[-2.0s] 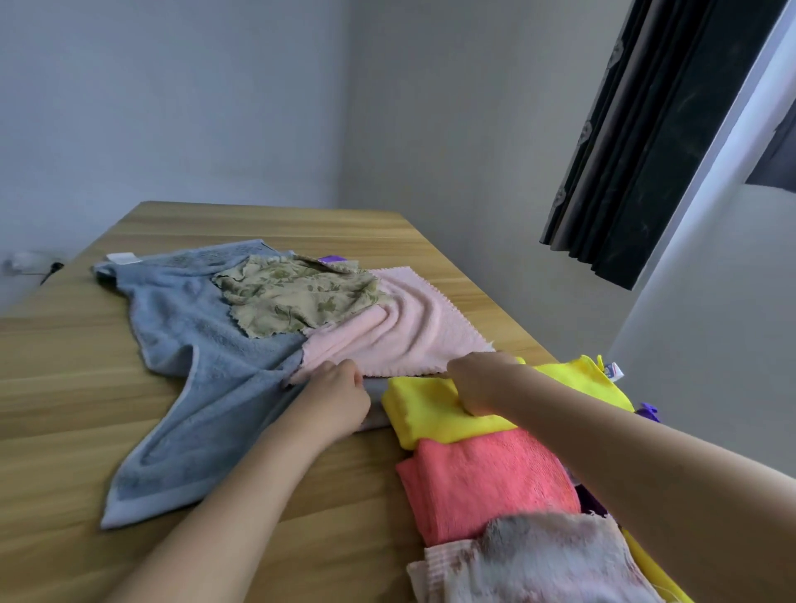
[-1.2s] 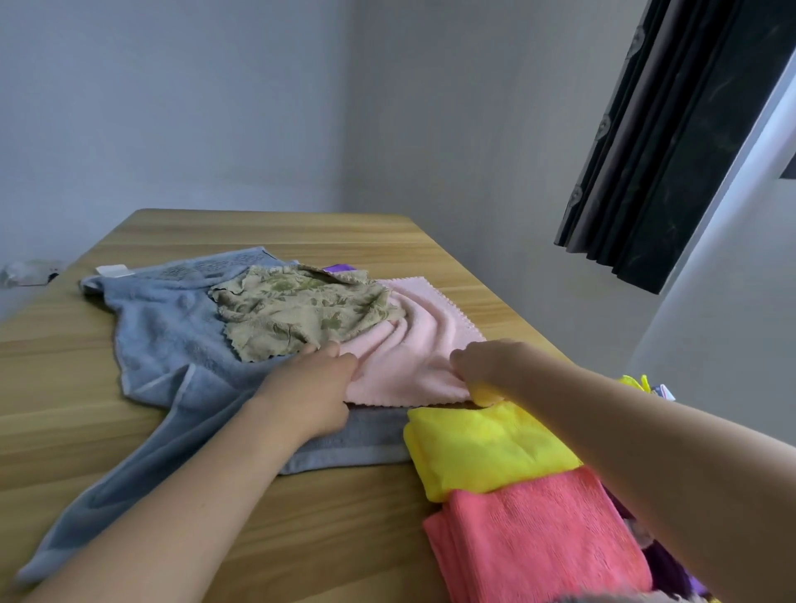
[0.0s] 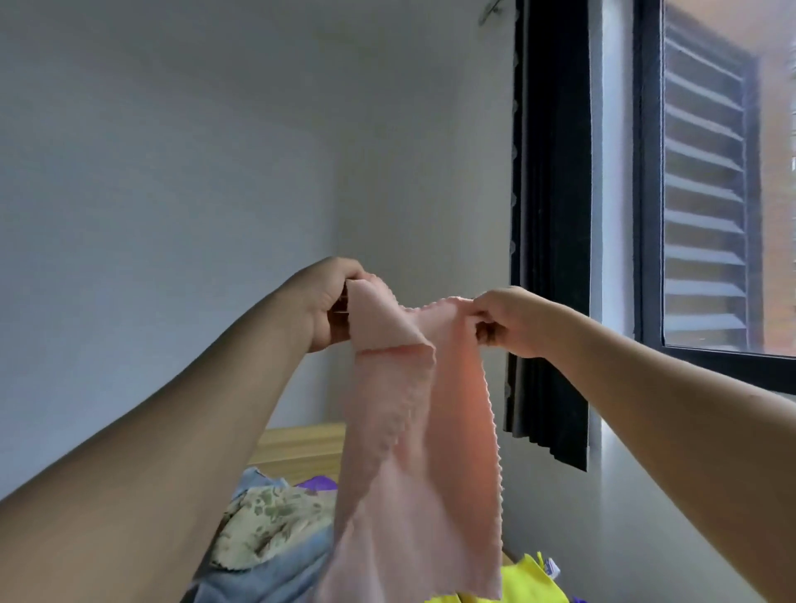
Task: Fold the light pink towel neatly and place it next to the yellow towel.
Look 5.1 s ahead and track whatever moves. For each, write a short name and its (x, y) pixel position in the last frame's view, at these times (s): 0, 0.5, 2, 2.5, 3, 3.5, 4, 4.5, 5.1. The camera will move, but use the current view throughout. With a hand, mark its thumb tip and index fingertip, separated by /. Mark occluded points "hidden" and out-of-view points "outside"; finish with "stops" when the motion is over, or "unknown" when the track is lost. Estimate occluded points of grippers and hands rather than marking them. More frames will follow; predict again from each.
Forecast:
light pink towel with scalloped edges: (417, 448) (481, 496) (478, 479) (670, 534) (548, 484) (578, 522) (434, 485) (377, 400) (379, 590)
left hand: (372, 287)/(382, 289) (474, 170)/(466, 184) (525, 147)/(538, 139) (516, 265)/(499, 278) (464, 160)/(488, 171) (449, 311)/(421, 291) (385, 357)/(400, 350) (350, 360)/(339, 358) (335, 585)/(342, 572)
right hand: (468, 319)/(469, 316) (516, 287)/(513, 283) (595, 255)/(554, 273) (643, 254)/(723, 229) (627, 241)/(642, 211) (597, 240)/(627, 236) (472, 356)/(473, 343) (423, 358)/(422, 352) (422, 566)/(425, 565)

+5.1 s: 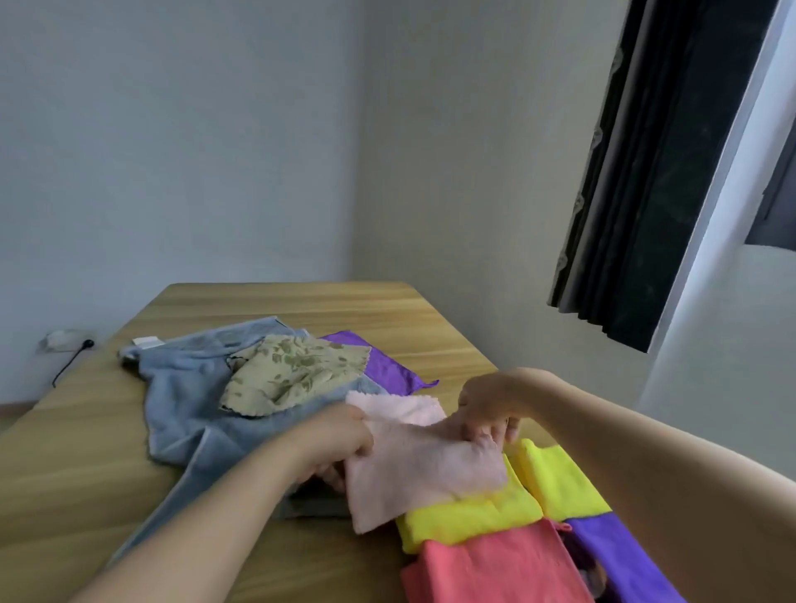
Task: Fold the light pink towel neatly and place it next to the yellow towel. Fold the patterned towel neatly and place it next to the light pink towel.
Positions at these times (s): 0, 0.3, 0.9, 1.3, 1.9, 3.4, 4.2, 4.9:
light pink towel with scalloped edges: (420, 460) (406, 438) (410, 421) (451, 350) (482, 356) (529, 420) stops
left hand: (366, 448)/(374, 436) (353, 391)/(350, 388) (369, 368)/(372, 361) (416, 313)/(409, 309) (432, 370)/(450, 365) (443, 383)/(441, 376) (272, 409)/(277, 389) (302, 332)/(309, 332)
right hand: (471, 438)/(473, 434) (427, 394)/(443, 401) (448, 367)/(449, 369) (511, 315)/(515, 314) (534, 344)/(524, 348) (532, 372)/(528, 352) (356, 390)/(352, 371) (321, 380)/(321, 356)

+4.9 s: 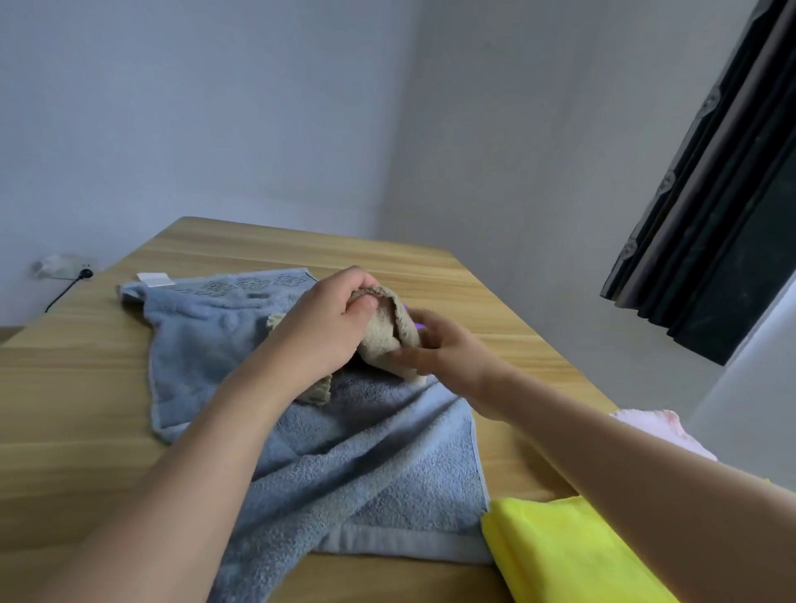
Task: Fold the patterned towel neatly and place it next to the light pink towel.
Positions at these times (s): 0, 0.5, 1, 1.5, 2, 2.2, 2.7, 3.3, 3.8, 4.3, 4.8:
beige towel with green leaf pattern: (371, 336) (450, 339) (688, 405) hidden hidden hidden hidden hidden hidden hidden hidden
right hand: (389, 360)/(387, 327) (555, 281)/(568, 297) outside unknown

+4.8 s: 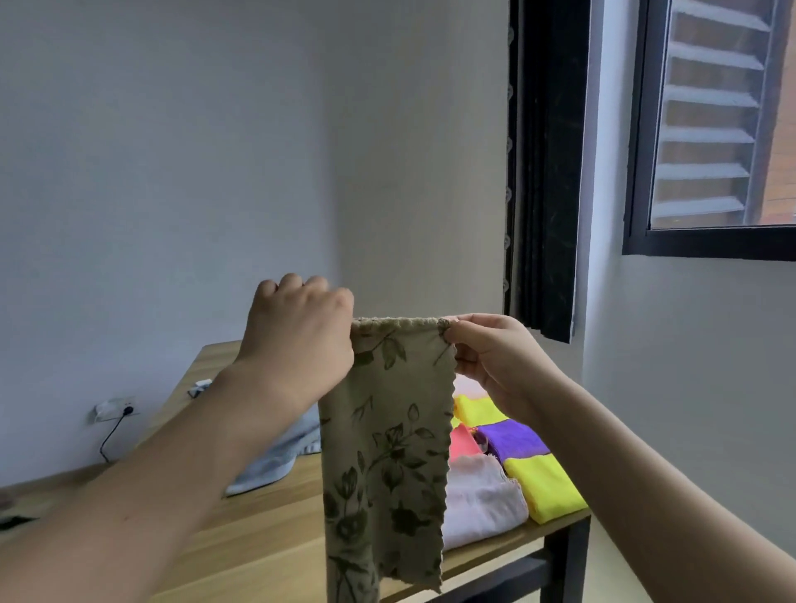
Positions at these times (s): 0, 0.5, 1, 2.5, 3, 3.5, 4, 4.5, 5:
beige towel with green leaf pattern: (388, 458) (340, 431) (336, 393) (335, 465) (343, 536) (352, 554) (352, 566) (359, 596) (347, 535)
left hand: (336, 317)/(338, 314) (293, 356)/(297, 353) (288, 391)/(289, 383) (300, 457)/(309, 437) (302, 520)/(318, 506) (326, 494)/(309, 529) (314, 448)/(300, 470) (348, 540)/(340, 527) (324, 486)/(324, 474)
right hand: (437, 331)/(430, 336) (394, 343)/(377, 338) (383, 355)/(366, 355) (366, 446)/(353, 436) (373, 517)/(378, 525) (372, 511)/(361, 518) (351, 452)/(338, 451) (360, 447)/(350, 443) (362, 482)/(366, 471)

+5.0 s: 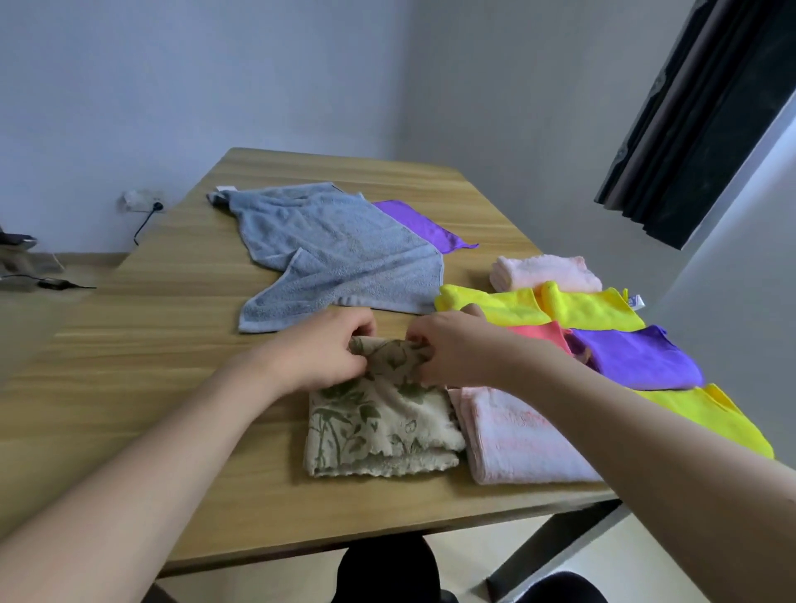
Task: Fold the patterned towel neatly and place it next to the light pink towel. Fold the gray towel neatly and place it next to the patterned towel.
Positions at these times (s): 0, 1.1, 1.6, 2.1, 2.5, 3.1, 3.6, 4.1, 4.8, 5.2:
gray-blue terry towel: (333, 251) (333, 251) (333, 251) (332, 236) (327, 232) (377, 121) (391, 33) (391, 10) outside hidden
left hand: (365, 359)/(368, 345) (364, 423)/(364, 374) (369, 352)/(372, 322) (340, 302)/(350, 299) (301, 281)/(299, 258) (363, 5)/outside outside outside unknown
right hand: (416, 367)/(427, 356) (413, 431)/(403, 398) (413, 352)/(405, 326) (412, 296)/(407, 288) (417, 271)/(418, 274) (465, 66)/(459, 74) outside outside unknown

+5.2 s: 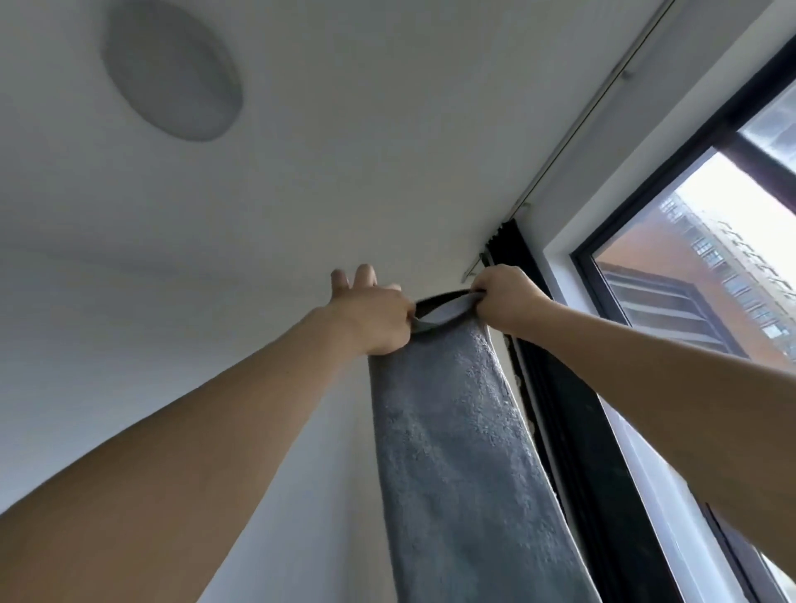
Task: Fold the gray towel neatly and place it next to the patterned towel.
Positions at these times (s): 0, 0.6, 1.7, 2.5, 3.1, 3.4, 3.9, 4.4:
gray-blue terry towel: (463, 472) (529, 445) (494, 478) (487, 514) (453, 511) (436, 553) outside outside
left hand: (399, 308)/(411, 322) (480, 261)/(491, 301) (447, 274)/(479, 300) (410, 336)/(409, 357) (408, 326)/(413, 331) (388, 371)/(398, 375) (366, 467)/(381, 465) (373, 515)/(385, 513)
right hand: (489, 304)/(484, 312) (509, 288)/(517, 303) (508, 336)/(494, 331) (520, 350)/(502, 345) (512, 355)/(507, 354) (485, 419)/(482, 421) (428, 476)/(430, 475) (458, 541)/(454, 538)

